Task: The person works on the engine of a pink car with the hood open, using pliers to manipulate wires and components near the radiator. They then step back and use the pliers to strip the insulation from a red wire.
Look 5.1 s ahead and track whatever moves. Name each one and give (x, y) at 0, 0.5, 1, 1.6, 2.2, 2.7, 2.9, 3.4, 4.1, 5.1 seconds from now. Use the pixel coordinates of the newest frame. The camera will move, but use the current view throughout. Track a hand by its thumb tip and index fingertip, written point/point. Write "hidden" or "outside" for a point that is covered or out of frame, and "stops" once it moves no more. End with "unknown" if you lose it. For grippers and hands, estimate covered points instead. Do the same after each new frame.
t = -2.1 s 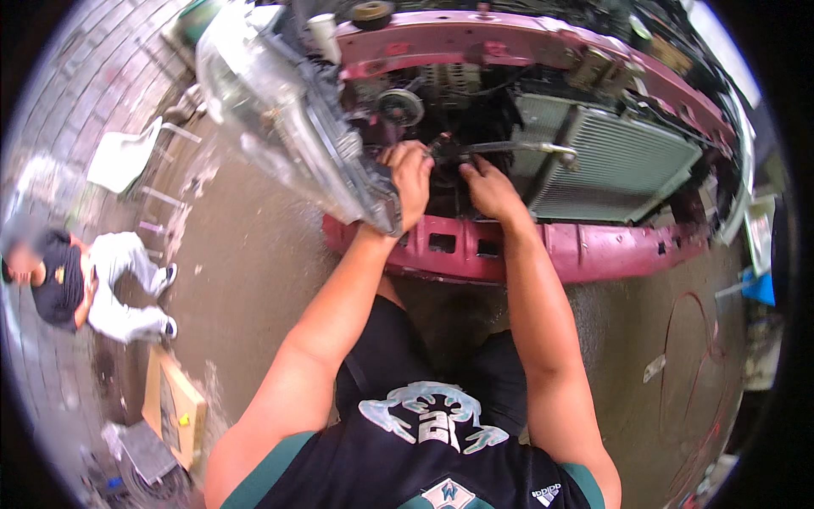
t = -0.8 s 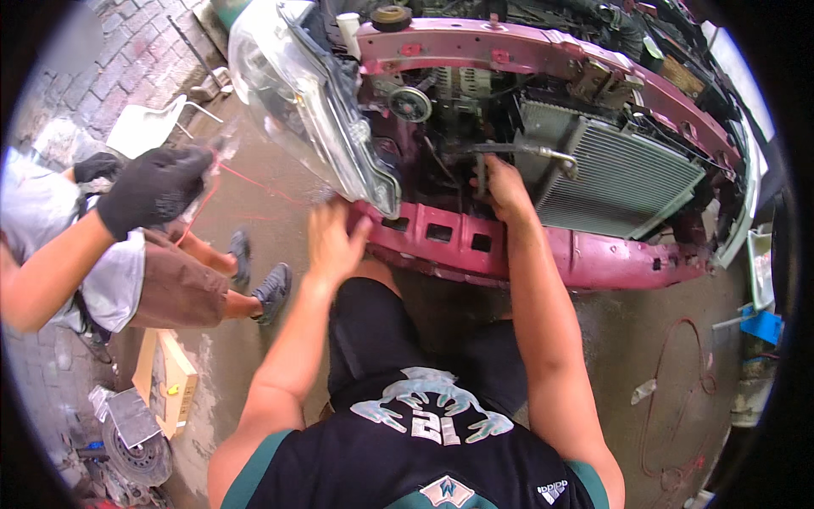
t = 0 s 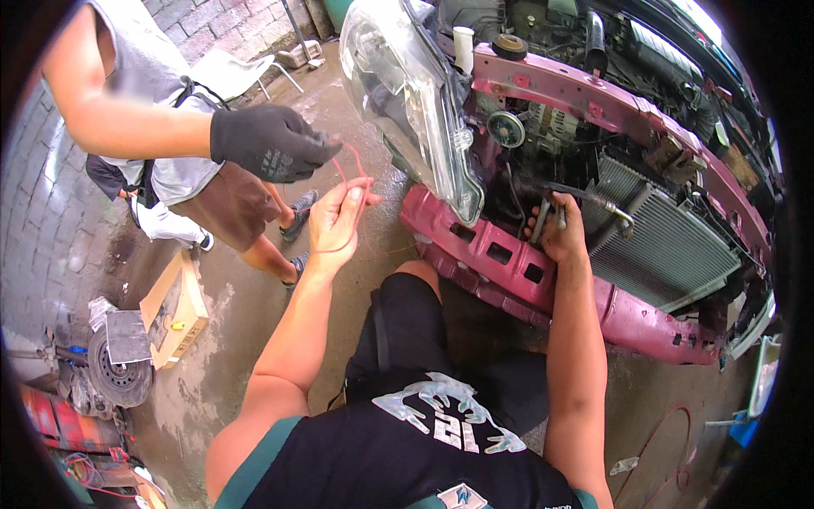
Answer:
metal wire-stripping pliers: (547, 211) (543, 213) (538, 219) (545, 218) (547, 214) (551, 220) (541, 224) (537, 221) hidden (538, 226)
short thin red wire: (359, 176) (296, 176) (326, 249) (330, 260) (270, 107) (298, 121) (309, 233) (364, 280) hidden hidden
left hand: (358, 189)/(371, 183) (304, 194)/(319, 183) (339, 270)/(339, 269) (341, 291)/(341, 290) (249, 69)/(260, 65) (277, 89)/(283, 93) (302, 219)/(305, 231) (353, 295)/(344, 284) (515, 150)/(513, 144) (521, 149)/(521, 148)
right hand: (557, 195)/(542, 205) (555, 195)/(541, 202) (546, 205)/(533, 206) (559, 206)/(542, 206) (560, 205)/(545, 206) (560, 206)/(545, 205) (547, 205)/(541, 206) (534, 208)/(531, 215) (527, 209)/(521, 215) (538, 209)/(527, 212)

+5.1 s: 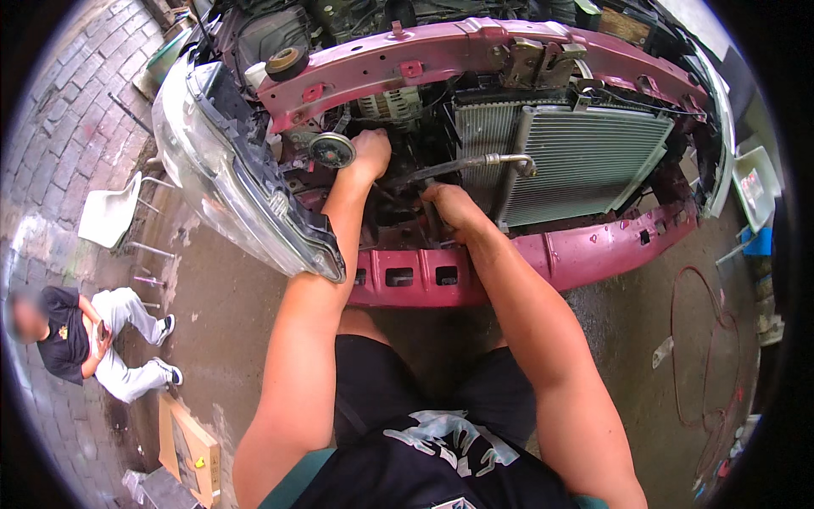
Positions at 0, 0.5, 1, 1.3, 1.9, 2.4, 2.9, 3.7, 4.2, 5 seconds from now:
right hand: (422, 198)/(413, 207) (407, 196)/(403, 193) (411, 187)/(402, 193) (410, 192)/(404, 198) (408, 202)/(403, 204) (402, 192)/(398, 189) (409, 198)/(402, 202) (412, 189)/(405, 186) (408, 190)/(404, 187) (406, 191)/(402, 188)

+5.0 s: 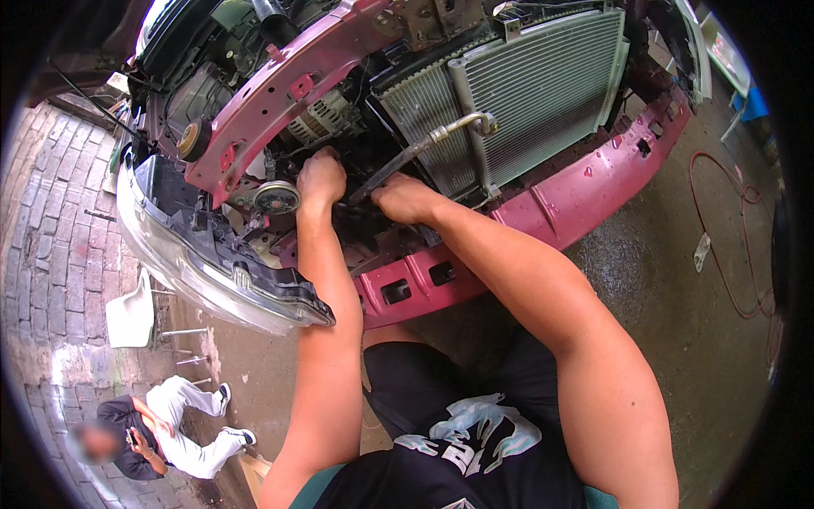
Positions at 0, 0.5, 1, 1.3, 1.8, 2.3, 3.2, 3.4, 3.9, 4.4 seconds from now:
metal wire-stripping pliers: hidden hidden hidden hidden (395, 228) (395, 215) (430, 216) (471, 256) (516, 345) (490, 377)
short thin red wire: hidden hidden hidden hidden hidden hidden (375, 387) (374, 383) (354, 375) (338, 396)
left hand: (335, 161)/(334, 155) (345, 165)/(334, 153) (348, 169)/(339, 166) (347, 170)/(340, 168) (362, 165)/(338, 168) (329, 170)/(324, 150) (375, 403)/(376, 405) (384, 380)/(388, 387) (372, 379)/(380, 381) (324, 397)/(326, 395)
right hand: (376, 197)/(374, 194) (380, 194)/(386, 185) (376, 193)/(374, 190) (377, 199)/(382, 211) (374, 193)/(370, 198) (372, 163)/(363, 181) (427, 177)/(402, 208) (470, 209)/(438, 230) (532, 372)/(499, 357) (501, 404)/(479, 386)

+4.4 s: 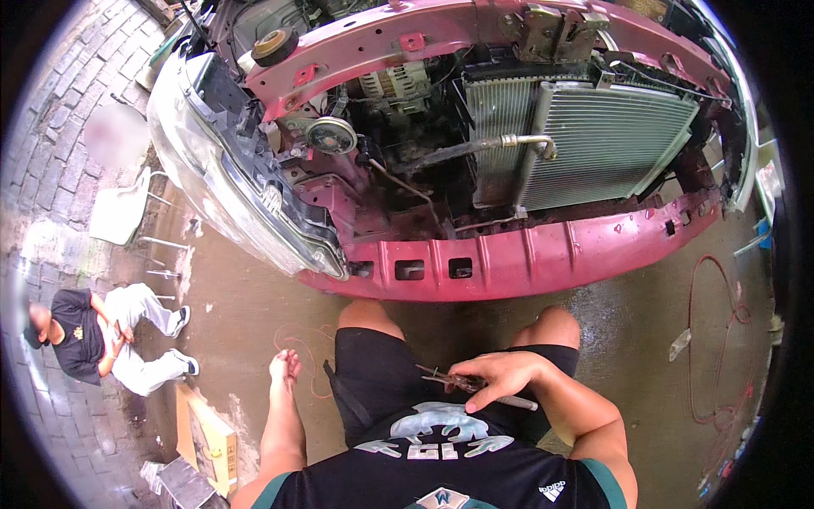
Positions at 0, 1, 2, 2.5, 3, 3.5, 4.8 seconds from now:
metal wire-stripping pliers: (466, 383) (192, 457) hidden hidden hidden hidden hidden
short thin red wire: (298, 354) (147, 445) hidden hidden hidden hidden hidden
left hand: (284, 351)/(286, 349) (135, 470)/(139, 464) unknown
right hand: (470, 412)/(451, 389) (183, 492)/(202, 446) unknown

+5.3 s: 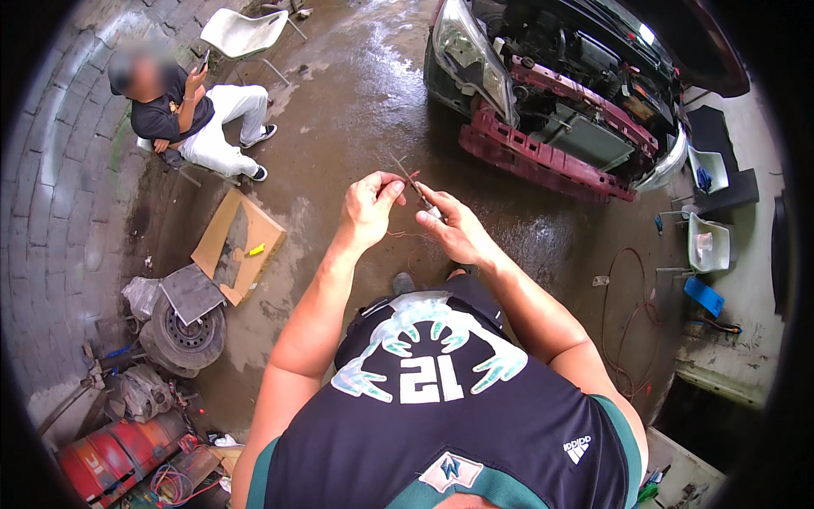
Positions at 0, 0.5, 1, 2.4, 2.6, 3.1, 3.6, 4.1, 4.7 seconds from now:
metal wire-stripping pliers: (426, 201) (453, 200) (424, 207) (424, 212) (441, 195) (430, 198) (446, 180) (463, 199) (461, 184)
short thin red wire: (399, 232) (407, 241) (396, 238) (400, 231) (405, 174) (367, 259) (403, 212) (395, 219) (425, 195)
left hand: (401, 183)/(402, 185) (388, 192)/(396, 197) (384, 178)/(392, 185) (386, 182)/(394, 191) (396, 197)/(394, 202) (411, 184)/(395, 178) (424, 171)/(383, 176) (404, 175)/(407, 180) (419, 199)/(422, 207)
right hand: (419, 217)/(420, 189) (442, 215)/(438, 193) (425, 235)/(417, 211) (430, 238)/(433, 206) (438, 221)/(439, 198) (427, 221)/(424, 200) (444, 201)/(439, 190) (462, 218)/(453, 198) (439, 194)/(436, 164)

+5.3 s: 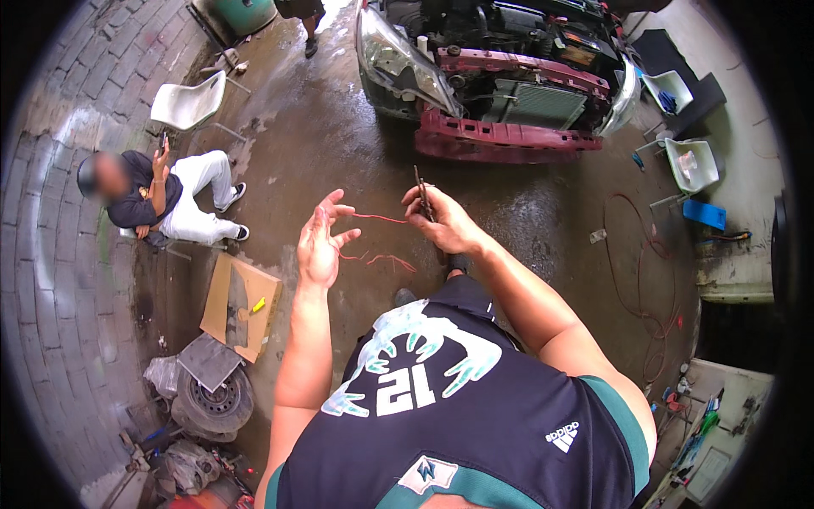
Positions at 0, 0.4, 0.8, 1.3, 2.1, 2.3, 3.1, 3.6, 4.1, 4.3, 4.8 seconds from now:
metal wire-stripping pliers: (424, 201) (394, 225) (396, 171) (384, 183) (516, 182) (537, 171) (524, 148) (496, 162) (489, 158) (486, 151) (490, 141)
short thin red wire: (362, 219) (363, 246) (363, 250) (367, 254) (485, 193) (508, 182) (485, 112) (452, 131) (476, 168) (469, 163) (449, 204)
left hand: (321, 207)/(348, 203) (318, 184)/(342, 202) (336, 175)/(346, 205) (361, 185)/(367, 215) (469, 205)/(471, 213) (499, 194)/(500, 201) (483, 115)/(491, 114) (449, 139)/(454, 135) (477, 167)/(469, 160) (471, 161)/(464, 167) (467, 157)/(472, 168)
right hand: (412, 220)/(407, 206) (388, 245)/(382, 235) (375, 181)/(374, 172) (374, 197)/(365, 184) (509, 200)/(509, 197) (530, 186)/(530, 183) (512, 153)/(510, 152) (484, 172)/(487, 169) (479, 171)/(481, 171) (477, 165)/(478, 162) (480, 151)/(484, 149)

